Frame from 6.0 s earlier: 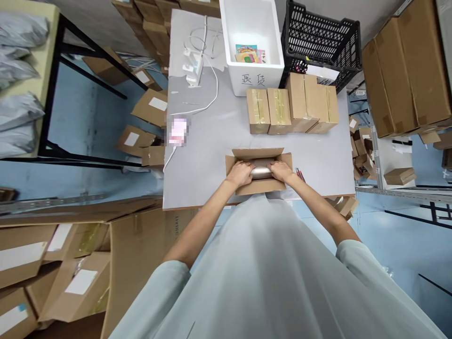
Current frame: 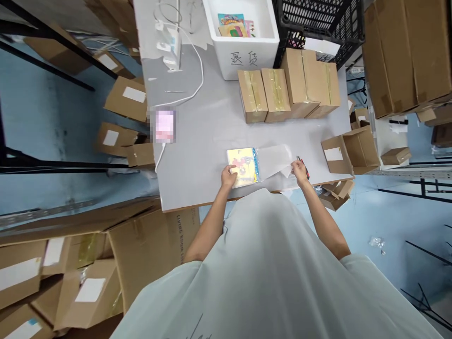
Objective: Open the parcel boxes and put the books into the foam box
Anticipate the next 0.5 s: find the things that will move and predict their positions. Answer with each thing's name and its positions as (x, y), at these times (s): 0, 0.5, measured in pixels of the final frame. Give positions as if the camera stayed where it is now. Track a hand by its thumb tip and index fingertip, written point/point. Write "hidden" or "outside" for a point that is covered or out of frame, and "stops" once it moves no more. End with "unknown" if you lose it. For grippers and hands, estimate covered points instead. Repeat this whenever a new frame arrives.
small yellow book with blue spine: (243, 167) (251, 161)
left hand: (236, 174)/(235, 167) (262, 169)/(250, 155)

